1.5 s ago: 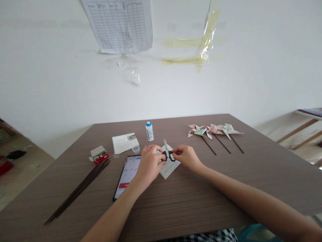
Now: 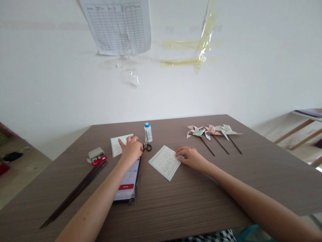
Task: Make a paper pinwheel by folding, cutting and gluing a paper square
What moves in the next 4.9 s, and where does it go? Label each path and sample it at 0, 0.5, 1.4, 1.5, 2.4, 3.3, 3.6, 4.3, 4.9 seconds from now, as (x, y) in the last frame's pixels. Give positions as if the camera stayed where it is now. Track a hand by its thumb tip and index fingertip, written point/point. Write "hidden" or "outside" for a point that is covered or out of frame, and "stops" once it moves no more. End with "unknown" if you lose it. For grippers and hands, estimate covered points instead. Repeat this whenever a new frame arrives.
left hand: (140, 151)/(143, 154) (156, 168)/(161, 161) (161, 172)/(165, 167) (161, 172)/(165, 168) (162, 172)/(165, 168) (162, 173)/(165, 162) (162, 172)/(168, 159) (163, 173)/(169, 165) (163, 173)/(169, 163)
right hand: (178, 158)/(174, 160) (178, 159)/(174, 159) (172, 173)/(172, 166) (171, 173)/(172, 166) (177, 165)/(170, 167) (173, 163)/(174, 167) (173, 165)/(174, 165) (172, 166)/(172, 164) (173, 170)/(172, 166)

